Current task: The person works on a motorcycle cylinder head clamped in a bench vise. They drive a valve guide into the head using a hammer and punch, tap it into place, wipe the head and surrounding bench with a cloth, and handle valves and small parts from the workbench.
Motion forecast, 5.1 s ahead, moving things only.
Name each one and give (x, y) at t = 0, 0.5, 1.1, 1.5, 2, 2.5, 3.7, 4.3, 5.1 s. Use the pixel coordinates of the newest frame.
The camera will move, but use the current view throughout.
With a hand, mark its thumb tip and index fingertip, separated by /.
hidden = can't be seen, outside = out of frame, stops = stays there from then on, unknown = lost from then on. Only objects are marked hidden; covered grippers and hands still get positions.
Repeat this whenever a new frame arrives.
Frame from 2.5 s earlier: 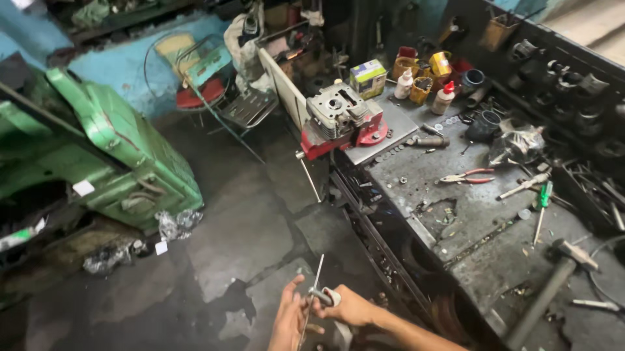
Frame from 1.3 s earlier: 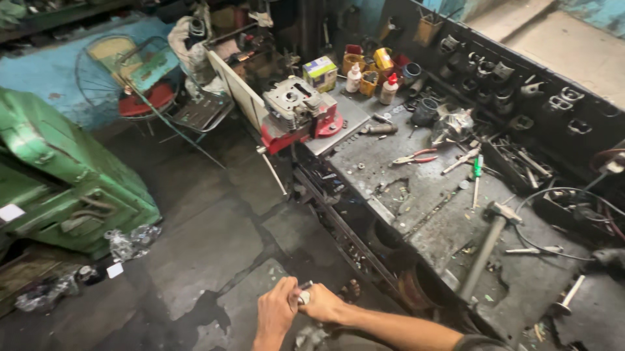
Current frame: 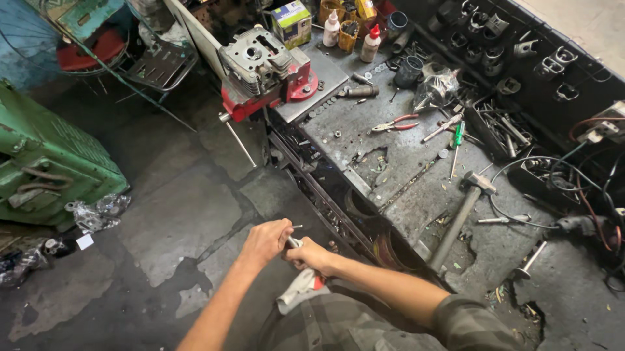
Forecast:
steel T-handle valve seat cutter tool: (292, 240) (294, 245) (281, 258) (276, 257) (279, 273) (274, 276) (314, 213) (357, 160) (327, 106)
white and orange cloth rag: (301, 286) (323, 246) (348, 212) (450, 167) (438, 192) stops
small round steel cutter head: hidden hidden (289, 249) (293, 252) (299, 276) hidden hidden hidden hidden
left hand: (293, 226)/(286, 227) (293, 230)/(288, 238) (280, 259)/(277, 265) (265, 248)/(263, 261) (270, 253)/(262, 268) (265, 261)/(263, 263) (305, 197)/(300, 204) (360, 141)/(351, 148) (326, 91)/(320, 99)
right hand: (283, 257)/(291, 258) (301, 251)/(299, 249) (361, 201)/(355, 192) (419, 179)/(453, 161) (301, 278)/(304, 279) (299, 286)/(301, 278) (341, 217)/(335, 218) (375, 171)/(367, 175) (375, 113)/(374, 130)

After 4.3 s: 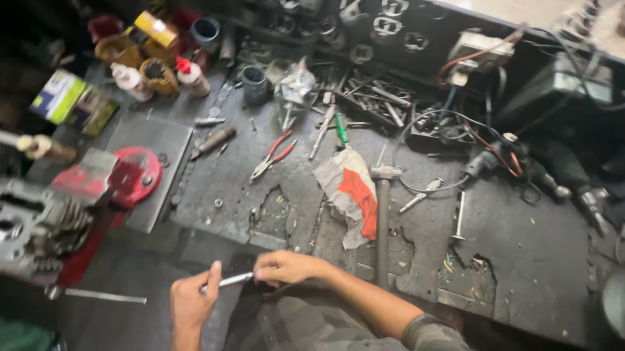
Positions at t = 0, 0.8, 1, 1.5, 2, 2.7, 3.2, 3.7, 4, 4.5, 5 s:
steel T-handle valve seat cutter tool: (230, 282) (156, 238) (147, 243) (132, 252) (153, 272) (181, 312) (174, 329) outside outside outside outside
small round steel cutter head: (218, 203) (218, 203) (218, 203) (218, 203) (214, 204) (231, 246) (230, 280) (166, 335) (153, 340) (131, 348) hidden
left hand: (218, 265)/(215, 274) (142, 223)/(144, 231) (130, 230)/(135, 237) (113, 251)/(130, 260) (135, 283)/(155, 295) (177, 321)/(187, 330) (138, 333)/(167, 337) outside outside outside outside
right hand: (259, 276)/(256, 277) (223, 201)/(237, 212) (294, 96)/(305, 109) (244, 114)/(249, 112) (184, 210)/(187, 200) (203, 259)/(203, 257) (202, 310)/(196, 300) outside outside outside outside

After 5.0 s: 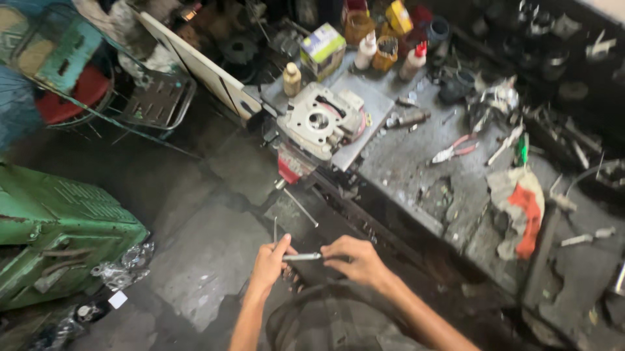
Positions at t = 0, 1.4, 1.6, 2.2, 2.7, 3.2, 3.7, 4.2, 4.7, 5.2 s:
steel T-handle valve seat cutter tool: (301, 257) (331, 266) (327, 270) (326, 266) (327, 265) (329, 270) (330, 268) (315, 273) (292, 275) (290, 237)
small round steel cutter head: hidden (348, 248) (344, 252) (343, 247) (344, 248) (345, 254) (345, 253) (335, 261) (315, 268) (306, 229)
left hand: (286, 237)/(296, 255) (305, 256)/(324, 260) (301, 260)/(320, 264) (301, 257)/(321, 257) (305, 256)/(324, 258) (305, 258)/(324, 260) (304, 257)/(324, 260) (295, 257)/(314, 263) (276, 255)/(295, 267) (266, 225)/(292, 230)
right hand: (328, 264)/(326, 252) (351, 229)/(341, 243) (347, 235)/(336, 251) (342, 231)/(331, 246) (351, 229)/(341, 233) (346, 236)/(333, 252) (349, 237)/(340, 246) (340, 243)/(325, 254) (329, 250)/(318, 254) (336, 251)/(329, 244)

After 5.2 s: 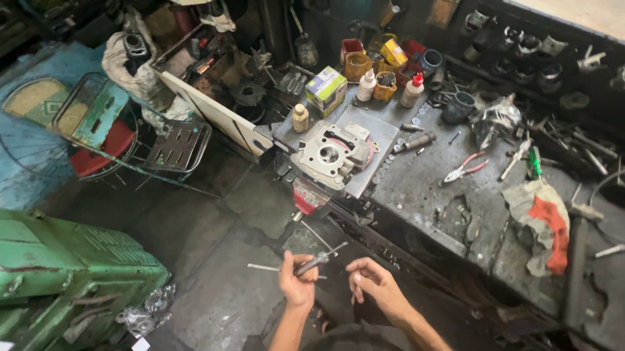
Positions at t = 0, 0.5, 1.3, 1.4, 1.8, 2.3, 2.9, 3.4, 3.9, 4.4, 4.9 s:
steel T-handle valve seat cutter tool: (308, 266) (446, 176) (373, 136) (363, 137) (326, 129) (331, 147) (346, 133) (347, 149) (334, 161) (357, 153) (359, 168)
small round steel cutter head: (323, 257) (443, 145) (355, 131) (348, 132) (317, 128) (323, 143) (326, 131) (332, 141) (336, 147) (340, 152) (344, 157)
left hand: (284, 256)/(309, 259) (449, 211)/(429, 171) (325, 186)/(321, 183) (317, 175)/(312, 172) (302, 147)/(298, 138) (297, 144)/(299, 134) (300, 147)/(303, 148) (342, 177)/(340, 190) (312, 144)/(292, 109) (375, 101)/(356, 133) (345, 201)/(329, 180)
right hand: (354, 277)/(347, 270) (449, 194)/(419, 155) (381, 143)/(369, 131) (389, 145)/(365, 130) (350, 144)/(333, 139) (352, 166)/(330, 157) (392, 82)/(398, 69) (357, 150)/(348, 136) (362, 165)/(357, 164) (392, 119)/(390, 107) (359, 171)/(364, 158)

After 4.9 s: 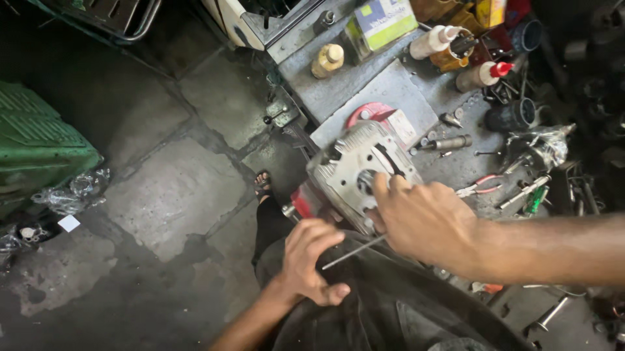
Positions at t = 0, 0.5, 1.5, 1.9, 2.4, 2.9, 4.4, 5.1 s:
steel T-handle valve seat cutter tool: (379, 200) (403, 207) (399, 235) (416, 213) (389, 202) (400, 218) (422, 219) (393, 212)
small round steel cutter head: (366, 179) (371, 183) (380, 192) (378, 190) (375, 193) hidden (385, 196) (380, 195)
left hand: (355, 282)/(339, 229) (484, 148)/(465, 130) (367, 290)/(355, 239) (510, 163)/(470, 169) (381, 285)/(367, 292) (399, 226)/(425, 178) (506, 177)/(487, 176) (376, 284)/(359, 254)
right hand: (380, 213)/(394, 193) (390, 212)/(384, 203) (427, 233)/(410, 194) (420, 224)/(395, 202) (409, 229)/(400, 196) (415, 242)/(388, 224) (419, 226)/(393, 213) (409, 224)/(405, 194)

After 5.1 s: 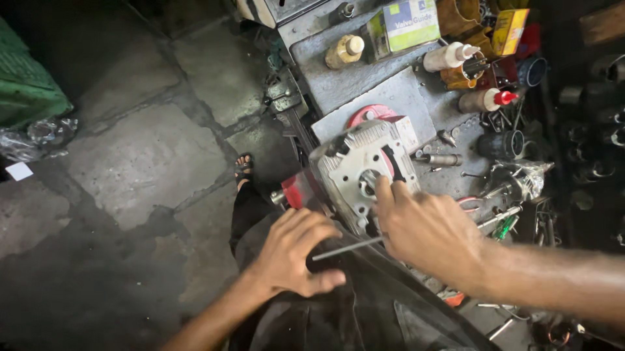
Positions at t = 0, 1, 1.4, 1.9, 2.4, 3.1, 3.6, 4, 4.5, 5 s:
steel T-handle valve seat cutter tool: (377, 200) (396, 208) (378, 201) (412, 221) (389, 203) (405, 221) (396, 210) (383, 208) (412, 224) (398, 212)
small round steel cutter head: (368, 179) (368, 179) (370, 184) (381, 192) (369, 182) (383, 202) (368, 181) (374, 187) (381, 194) (371, 182)
left hand: (349, 269)/(336, 236) (407, 260)/(356, 257) (361, 284)/(343, 224) (478, 207)/(457, 195) (366, 270)/(329, 278) (500, 176)/(475, 175) (407, 249)/(374, 255) (357, 293)/(350, 233) (480, 200)/(463, 186) (377, 271)/(345, 274)
right hand: (391, 215)/(394, 183) (466, 225)/(484, 178) (392, 233)/(394, 199) (398, 210)/(366, 207) (442, 247)/(415, 216) (405, 252)/(405, 219) (454, 236)/(464, 196) (401, 231)/(402, 192) (401, 210)/(372, 211) (426, 236)/(415, 194)

